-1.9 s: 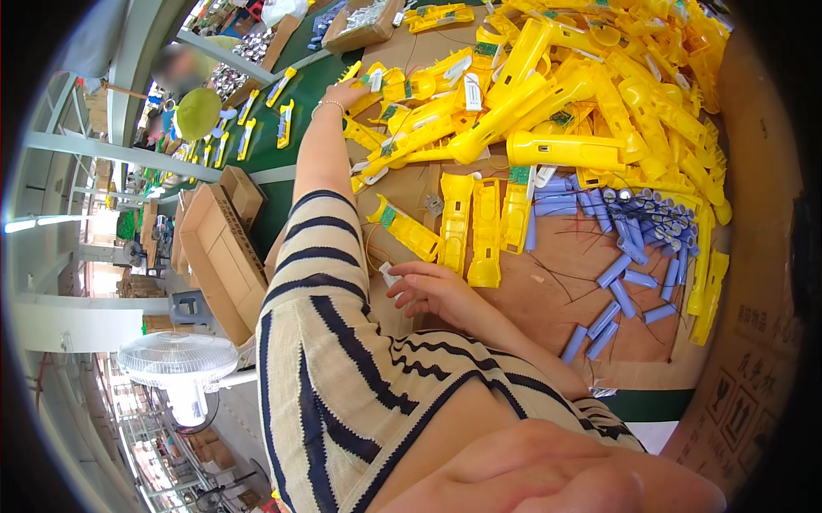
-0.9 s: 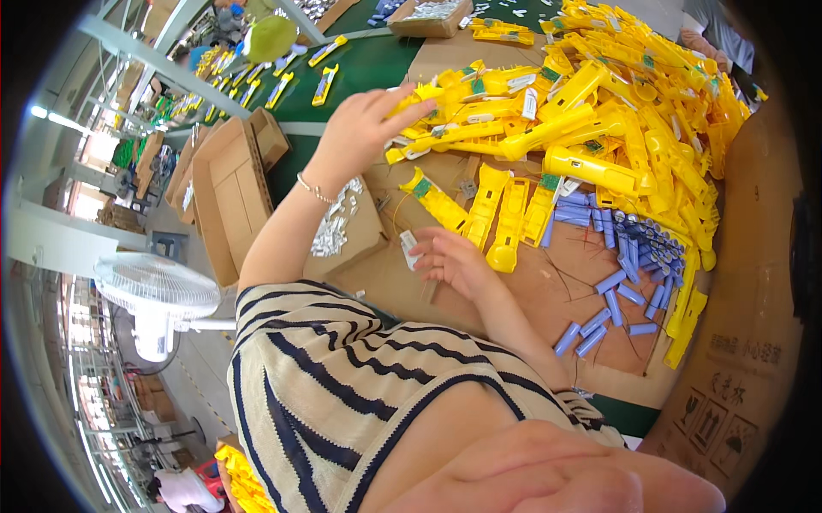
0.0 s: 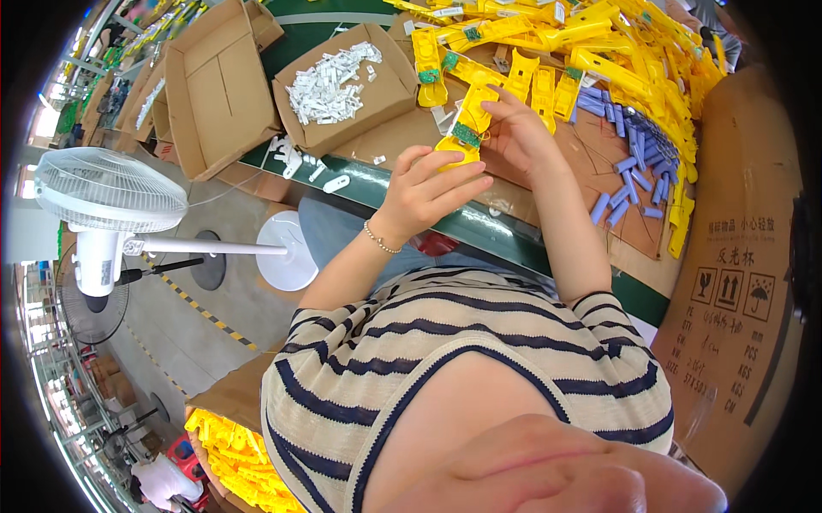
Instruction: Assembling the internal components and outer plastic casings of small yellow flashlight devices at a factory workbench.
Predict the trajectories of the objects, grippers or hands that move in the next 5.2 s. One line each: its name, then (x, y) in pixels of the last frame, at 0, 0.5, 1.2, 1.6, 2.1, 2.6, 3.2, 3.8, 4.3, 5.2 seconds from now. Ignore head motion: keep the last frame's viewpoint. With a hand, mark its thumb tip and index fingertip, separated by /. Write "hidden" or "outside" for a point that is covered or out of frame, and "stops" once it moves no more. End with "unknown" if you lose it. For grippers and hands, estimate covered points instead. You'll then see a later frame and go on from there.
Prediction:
yellow flashlight casing with circuit board: (469, 122) (542, 111) (549, 120) (501, 103) (471, 90) (462, 104) (498, 176) (487, 149) (492, 140) (476, 146)
left hand: (466, 189)/(485, 183) (473, 196)/(491, 183) (496, 111)/(533, 111) (471, 105)/(506, 99) (461, 122)/(467, 105) (453, 124)/(465, 114) (485, 170)/(498, 177) (470, 163)/(491, 163) (479, 175)/(482, 142) (456, 156)/(475, 134)
right hand: (484, 101)/(479, 87) (547, 100)/(560, 77) (577, 93)/(576, 73) (508, 188)/(484, 157) (571, 169)/(575, 155) (564, 169)/(564, 153) (519, 142)/(516, 134) (580, 157)/(585, 130) (533, 149)/(523, 139) (493, 181)/(494, 167)

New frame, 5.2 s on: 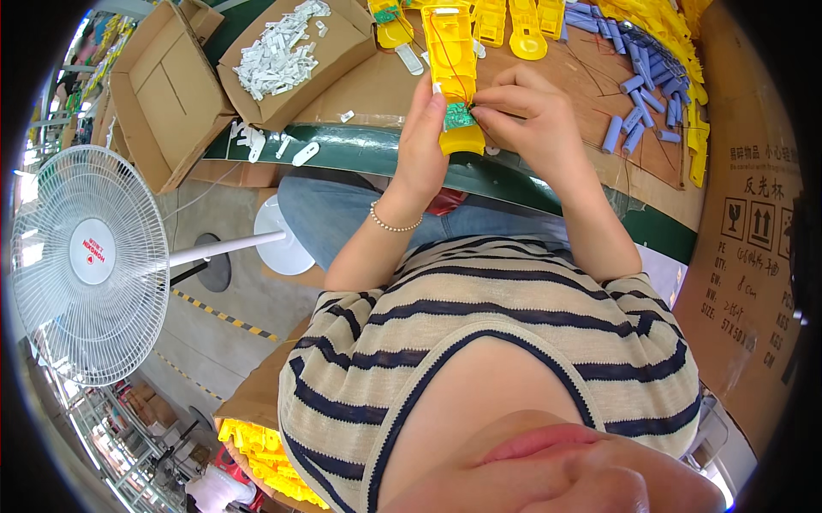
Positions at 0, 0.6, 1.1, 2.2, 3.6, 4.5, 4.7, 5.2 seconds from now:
yellow flashlight casing with circuit board: (453, 77) (453, 77) (430, 75) (494, 111) (479, 93) (446, 91) stops
blue cylindrical battery with wires: (613, 133) (613, 133) (613, 133) (613, 133) (613, 133) (613, 133) (613, 133) (578, 91)
left hand: (431, 92)/(451, 64) (439, 95)/(454, 69) (411, 91)/(434, 66) (456, 116)/(497, 104) (488, 123)/(472, 67) (462, 119)/(450, 75) stops
right hand: (483, 114)/(481, 98) (480, 115)/(480, 101) (481, 119)/(489, 114) (525, 38)/(514, 23) (490, 88)/(494, 52) (520, 121)/(524, 115) (607, 117)/(619, 129) (584, 107)/(584, 95)

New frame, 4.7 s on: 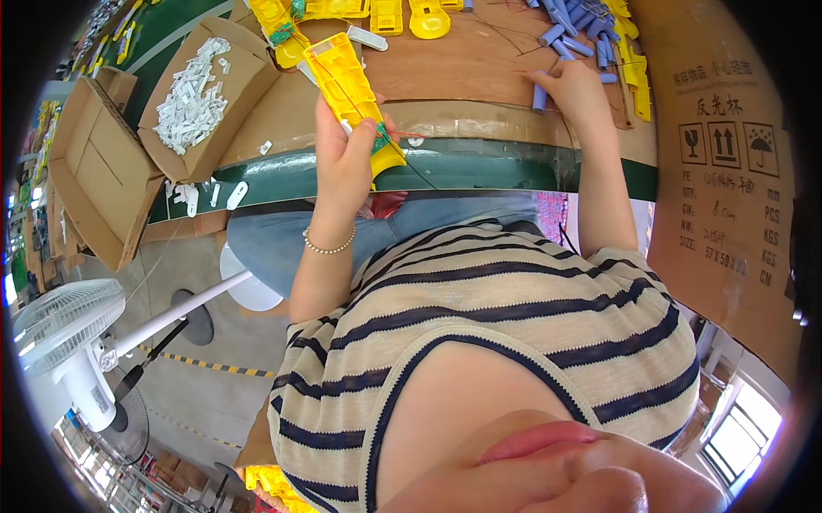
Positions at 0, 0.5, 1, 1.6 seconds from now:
yellow flashlight casing with circuit board: (352, 100) (351, 101) (356, 102) (373, 87)
blue cylindrical battery with wires: (539, 95) (485, 56) (441, 71) (358, 104)
left hand: (371, 121)/(354, 79) (371, 122)/(355, 80) (375, 126)/(352, 86) (400, 128)/(371, 74)
right hand: (532, 74)/(548, 82) (503, 71)/(501, 57) (453, 76)/(450, 66) (389, 104)/(393, 89)

